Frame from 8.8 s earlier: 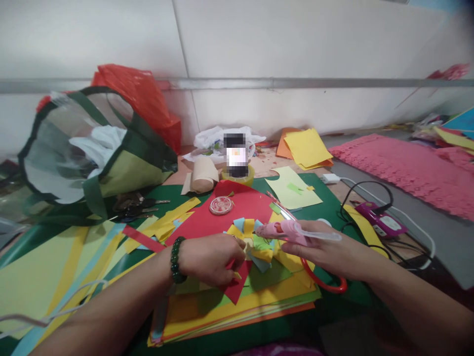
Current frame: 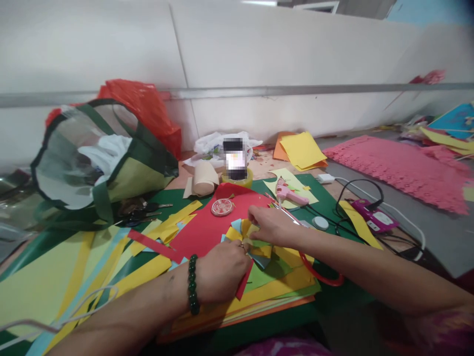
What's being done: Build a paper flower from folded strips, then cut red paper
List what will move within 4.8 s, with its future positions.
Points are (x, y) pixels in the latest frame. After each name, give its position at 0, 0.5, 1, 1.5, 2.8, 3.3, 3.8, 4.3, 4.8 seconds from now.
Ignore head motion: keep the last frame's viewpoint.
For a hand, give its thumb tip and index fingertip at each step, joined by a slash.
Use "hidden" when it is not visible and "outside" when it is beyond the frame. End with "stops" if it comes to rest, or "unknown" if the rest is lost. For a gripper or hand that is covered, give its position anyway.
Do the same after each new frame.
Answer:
right hand: (252, 234)/(250, 221) (252, 232)/(253, 218) (253, 234)/(254, 217) (260, 239)/(263, 230) (300, 271)/(298, 273) (300, 276)/(298, 274) (314, 271)/(310, 264) (314, 271)/(312, 268) (291, 239)/(285, 242)

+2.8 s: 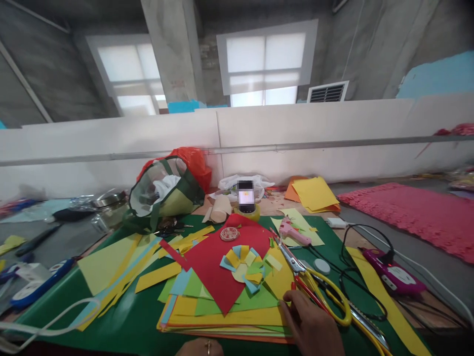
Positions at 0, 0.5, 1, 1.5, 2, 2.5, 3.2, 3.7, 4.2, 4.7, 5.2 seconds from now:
right hand: (284, 300)/(286, 308) (283, 305)/(285, 308) (297, 303)/(297, 298) (294, 299)/(297, 301) (270, 259)/(270, 265) (257, 260)/(257, 267) (304, 287)/(307, 293) (292, 280)/(293, 280) (273, 289)/(275, 297) (274, 294)/(274, 300) (275, 301)/(273, 300)

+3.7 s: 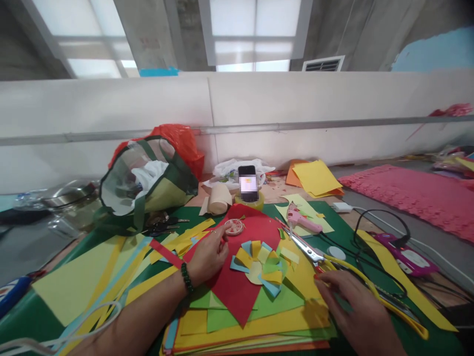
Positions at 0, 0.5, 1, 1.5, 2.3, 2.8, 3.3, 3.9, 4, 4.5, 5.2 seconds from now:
small round red-and-white container: (233, 226) (233, 226) (233, 226) (233, 226) (233, 226) (233, 226) (233, 226) (235, 229) (237, 229) (197, 215) (182, 232)
left hand: (224, 244)/(233, 227) (211, 232)/(217, 215) (207, 225)/(207, 209) (206, 221)/(204, 208) (207, 226)/(207, 213) (204, 222)/(205, 211) (210, 225)/(214, 218) (238, 238)/(232, 219) (241, 237)/(234, 220) (205, 218)/(198, 203) (211, 230)/(217, 225)
right hand: (320, 282)/(318, 280) (292, 289)/(294, 296) (293, 293)/(292, 299) (293, 300)/(291, 300) (288, 295)/(290, 297) (289, 292)/(292, 297) (293, 290)/(293, 298) (293, 297)/(293, 302) (292, 298)/(292, 302) (292, 298)/(293, 302) (295, 297)/(290, 295)

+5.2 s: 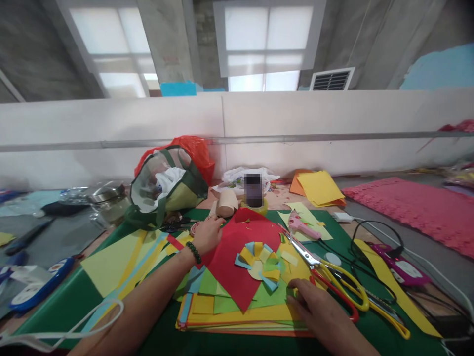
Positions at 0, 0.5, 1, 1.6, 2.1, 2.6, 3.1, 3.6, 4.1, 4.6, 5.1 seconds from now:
yellow and blue paper flower: (258, 264) (258, 264) (260, 261) (281, 232) (287, 223) (283, 231) (282, 231) (288, 231) (291, 229) (283, 219) (267, 221)
red paper sheet: (231, 255) (231, 255) (231, 255) (240, 260) (240, 254) (238, 255) (237, 253) (239, 253) (242, 266) (246, 284) (245, 305)
left hand: (220, 229)/(225, 225) (224, 242)/(236, 230) (224, 239)/(233, 233) (252, 335)/(245, 301) (243, 304)/(250, 306) (237, 306)/(243, 312) (264, 306)/(255, 291) (254, 293)/(260, 296) unknown
right hand: (291, 292)/(288, 291) (282, 255)/(280, 243) (273, 256)/(267, 243) (291, 230)/(293, 218) (299, 224)/(299, 212) (296, 230)/(295, 219) (296, 231)/(295, 219) (301, 231)/(300, 219) (305, 230)/(306, 216) (295, 220)/(297, 208) unknown

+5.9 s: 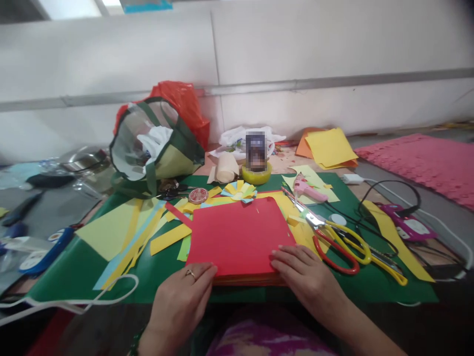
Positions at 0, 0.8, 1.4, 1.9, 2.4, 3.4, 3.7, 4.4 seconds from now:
red paper sheet: (241, 237) (246, 240) (246, 230) (248, 221) (248, 227) (250, 229) (248, 232) (249, 228)
left hand: (207, 274)/(217, 270) (193, 284)/(213, 273) (205, 260)/(202, 267) (201, 247)/(202, 251) (204, 258)/(205, 262) (200, 260)/(205, 260) (215, 264)/(221, 264) (219, 253)/(213, 266)
right hand: (281, 271)/(271, 265) (311, 274)/(296, 271) (294, 254)/(298, 264) (306, 245)/(299, 243) (303, 253)/(298, 259) (304, 254)/(302, 257) (295, 261)/(289, 263) (290, 254)/(296, 265)

